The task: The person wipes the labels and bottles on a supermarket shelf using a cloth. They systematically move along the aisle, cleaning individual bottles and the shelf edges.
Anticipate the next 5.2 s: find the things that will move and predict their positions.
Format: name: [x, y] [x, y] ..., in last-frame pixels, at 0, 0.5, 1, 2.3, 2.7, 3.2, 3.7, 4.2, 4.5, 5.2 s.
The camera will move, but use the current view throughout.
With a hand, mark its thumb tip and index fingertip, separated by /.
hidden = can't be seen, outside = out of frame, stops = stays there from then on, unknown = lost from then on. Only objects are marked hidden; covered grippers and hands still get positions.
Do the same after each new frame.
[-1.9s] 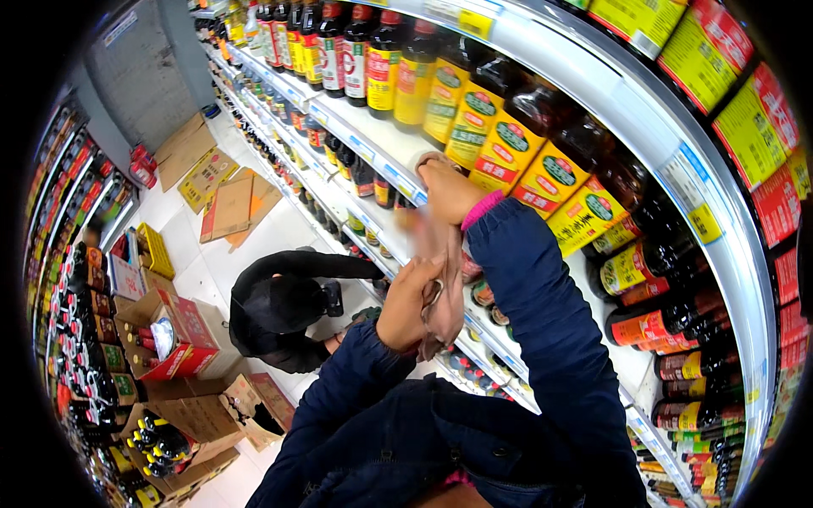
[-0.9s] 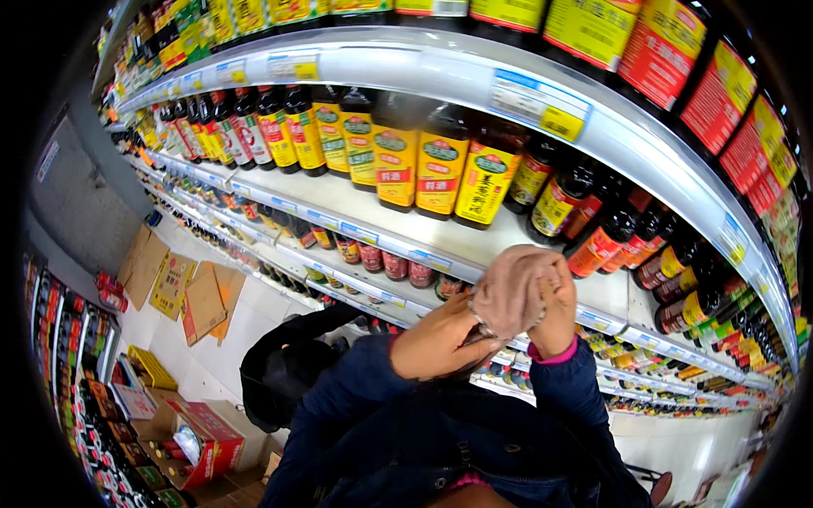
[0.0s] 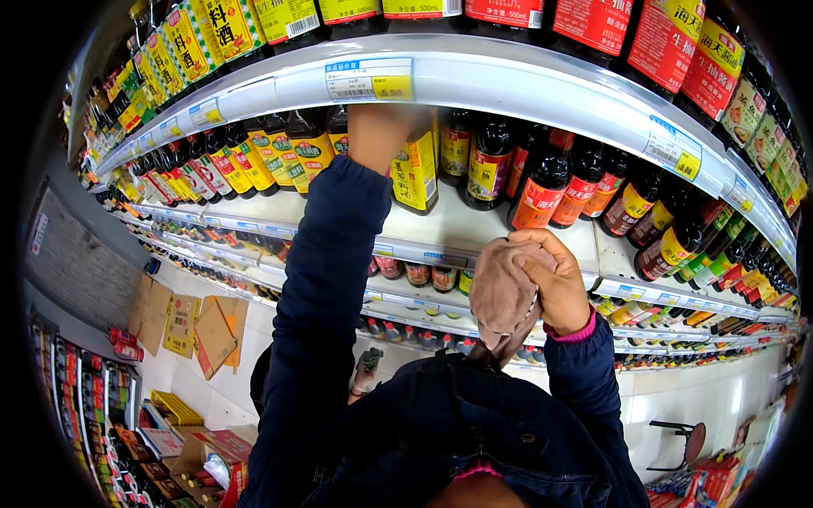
pinkish-brown cloth: [504, 295] [501, 278] [480, 239] [448, 275] [449, 280] [445, 279] [486, 271] [511, 280] [499, 283] [444, 313]
cooking wine bottle with lemon-yellow label: [414, 168] [417, 172] [365, 212] [324, 238] [330, 235] [334, 235] [418, 183] [441, 171] [447, 170] [434, 162]
left hand: [417, 94]/[412, 80] [431, 118]/[428, 109] [345, 190]/[344, 191] [272, 240]/[272, 237] [276, 236]/[275, 234] [288, 231]/[284, 229] [414, 153]/[409, 151] [445, 109]/[444, 94] [450, 101]/[449, 89] [479, 348]/[486, 329]
right hand: [517, 260]/[514, 236] [525, 237]/[518, 223] [486, 196]/[482, 172] [433, 231]/[418, 222] [415, 220]/[403, 209] [409, 214]/[408, 209] [527, 261]/[497, 228] [550, 271]/[523, 239] [540, 273]/[510, 246] [445, 302]/[429, 292]

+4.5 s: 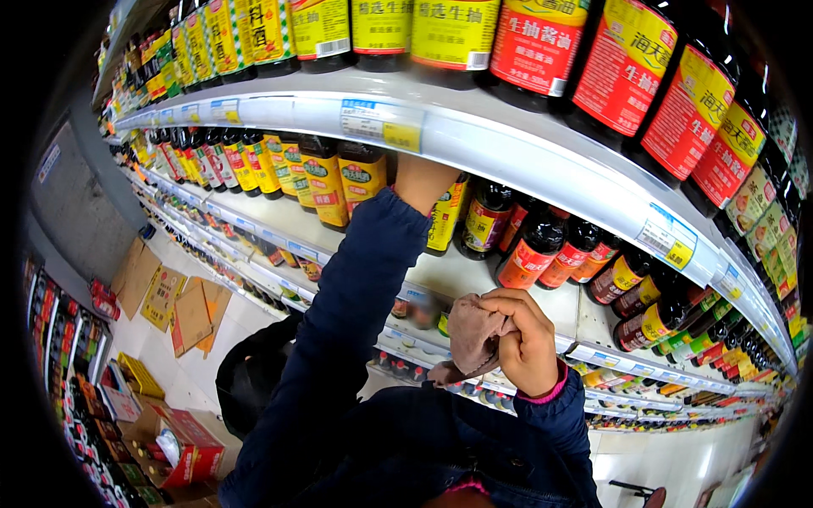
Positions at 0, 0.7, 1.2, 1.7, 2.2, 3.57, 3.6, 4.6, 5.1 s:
pinkish-brown cloth: [473, 335] [416, 351] [394, 387] [430, 366] [403, 406] [440, 402] [441, 399] [422, 363] [464, 374]
left hand: [461, 146]/[462, 134] [444, 390]/[455, 373] [404, 401]/[411, 388] [397, 416]/[398, 411] [393, 417]/[391, 408] [413, 428]/[413, 412] [411, 426]/[411, 411] [330, 364]/[325, 331] [392, 158]/[360, 114]
right hand: [515, 332]/[489, 303] [418, 342]/[405, 329] [382, 365]/[384, 358] [434, 344]/[421, 335] [405, 394]/[383, 380] [440, 398]/[421, 380] [444, 390]/[424, 376] [477, 305]/[472, 314] [478, 358]/[478, 352]

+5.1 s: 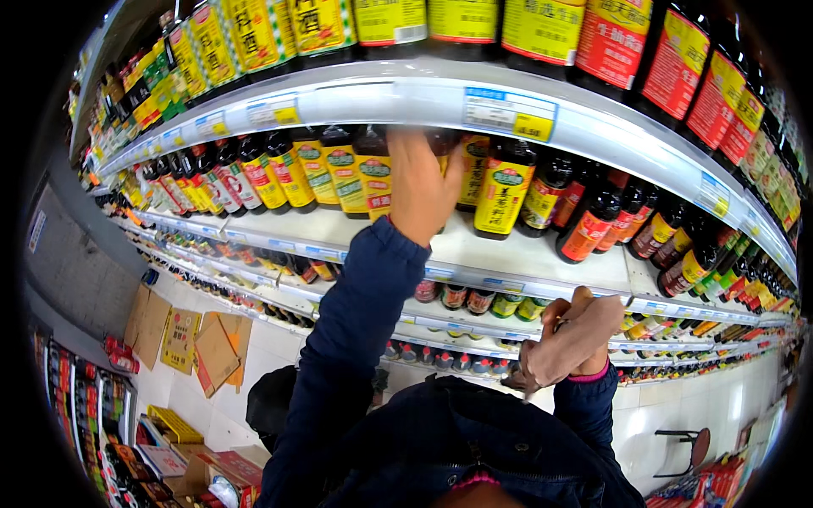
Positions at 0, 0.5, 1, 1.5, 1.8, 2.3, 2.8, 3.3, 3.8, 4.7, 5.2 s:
pinkish-brown cloth: [568, 343] [550, 330] [536, 310] [488, 301] [456, 286] [448, 296] [448, 291] [449, 293] [444, 294] [468, 294] [434, 289]
cooking wine bottle with orange and red label: [441, 171] [434, 193] [431, 193] [347, 264] [324, 283] [324, 277] stops
left hand: [460, 148]/[424, 106] [444, 125]/[434, 113] [458, 165]/[448, 161] [302, 285]/[288, 276] [273, 313]/[266, 303] [273, 302]/[268, 287] [286, 297]/[277, 287] [283, 299]/[274, 289] [283, 294]/[273, 283] [319, 290]/[300, 285] [304, 307]/[290, 294]
right hand: [581, 325]/[573, 320] [559, 319]/[547, 300] [541, 301]/[537, 275] [442, 210]/[447, 200] [450, 249]/[447, 232] [423, 200]/[432, 197] [432, 192]/[438, 185] [428, 196]/[436, 183] [433, 215]/[434, 197] [447, 198]/[446, 192] [445, 240]/[440, 235]

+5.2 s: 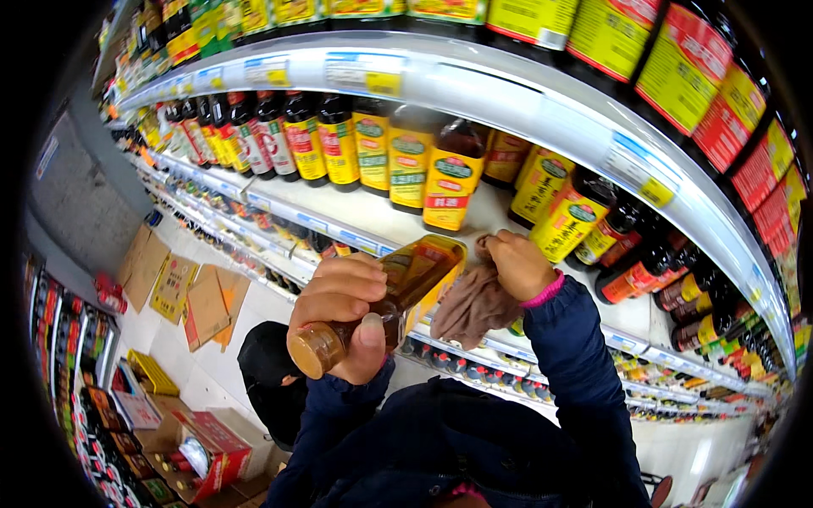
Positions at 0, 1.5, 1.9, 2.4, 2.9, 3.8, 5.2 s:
pinkish-brown cloth: [473, 302] [565, 354] [563, 356] [560, 354] [542, 359] [483, 289] [529, 346]
cooking wine bottle with orange and red label: [396, 292] [511, 187] [504, 185] [507, 178] [513, 169] stops
cooking wine bottle with orange and red label: [451, 180] [451, 180] [451, 180] [451, 180] [463, 170] [431, 170] [505, 180]
left hand: [374, 329]/[353, 307] [528, 136]/[521, 116] [515, 125]/[513, 106] [514, 122]/[515, 103] [476, 184]/[431, 161] [438, 206]/[402, 165] [514, 211]/[481, 174]
right hand: [496, 255]/[490, 248] [586, 349]/[584, 334] [581, 352]/[576, 339] [577, 354]/[570, 341] [566, 344]/[551, 336] [482, 229]/[486, 211] [553, 335]/[537, 305]

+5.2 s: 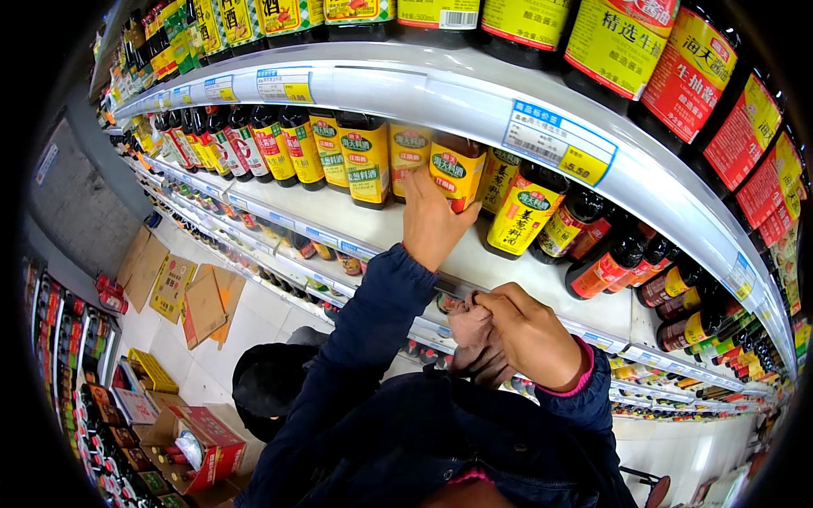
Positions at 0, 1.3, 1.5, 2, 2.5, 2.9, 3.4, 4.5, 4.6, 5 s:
pinkish-brown cloth: [476, 340] [510, 343] [508, 343] [495, 346] [480, 347] [471, 330] [427, 277] [409, 293] stops
cooking wine bottle with orange and red label: [455, 171] [469, 189] [468, 191] [480, 187] stops
cooking wine bottle with orange and red label: [409, 155] [409, 155] [409, 155] [409, 155] [424, 180] [432, 153] [306, 236] [285, 241] [286, 237] [311, 223]
left hand: [469, 203]/[431, 167] [507, 257]/[488, 208] [514, 254]/[494, 203] [465, 214]/[443, 170] [451, 120]/[447, 105] [459, 152]/[435, 130] [329, 253]/[260, 207] [305, 266]/[227, 226] [305, 265]/[229, 226] [336, 249]/[262, 199]
right hand: [504, 329]/[483, 298] [525, 331]/[517, 303] [524, 333]/[513, 305] [522, 325]/[503, 302] [505, 330]/[486, 304] [495, 310]/[483, 283] [422, 191]/[422, 178] [410, 212]/[411, 206] [408, 210]/[411, 203] [418, 234]/[422, 224]

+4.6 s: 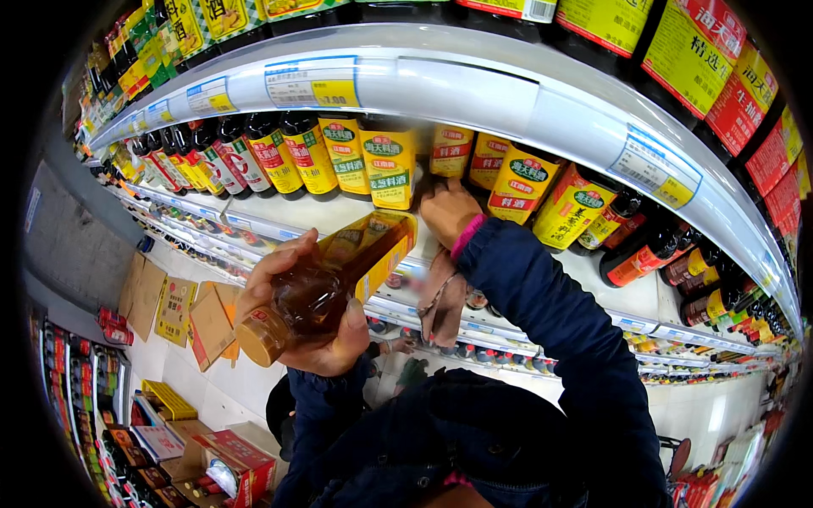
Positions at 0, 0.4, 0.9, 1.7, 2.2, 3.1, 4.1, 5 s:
pinkish-brown cloth: [442, 297] [443, 303] [509, 323] [523, 324] [523, 336] [464, 270] [420, 275] [418, 271]
cooking wine bottle with orange and red label: [337, 279] [373, 263] [466, 173] [488, 191] [481, 166] stops
cooking wine bottle with yellow and green label: [389, 164] [389, 164] [389, 164] [389, 164] [389, 164] [388, 152] [338, 179] [334, 176]
left hand: [360, 306]/[254, 273] [394, 282]/[298, 236] [485, 177]/[446, 130] [491, 131]/[479, 110] [486, 187]/[445, 146] [414, 175]/[366, 149] [368, 219]/[321, 176] [367, 212]/[322, 172]
right hand: [434, 211]/[434, 202] [449, 236]/[451, 225] [528, 304]/[515, 277] [544, 310]/[531, 282] [544, 313]/[523, 292] [479, 203]/[463, 182] [397, 196]/[397, 193] [396, 186]/[393, 171]

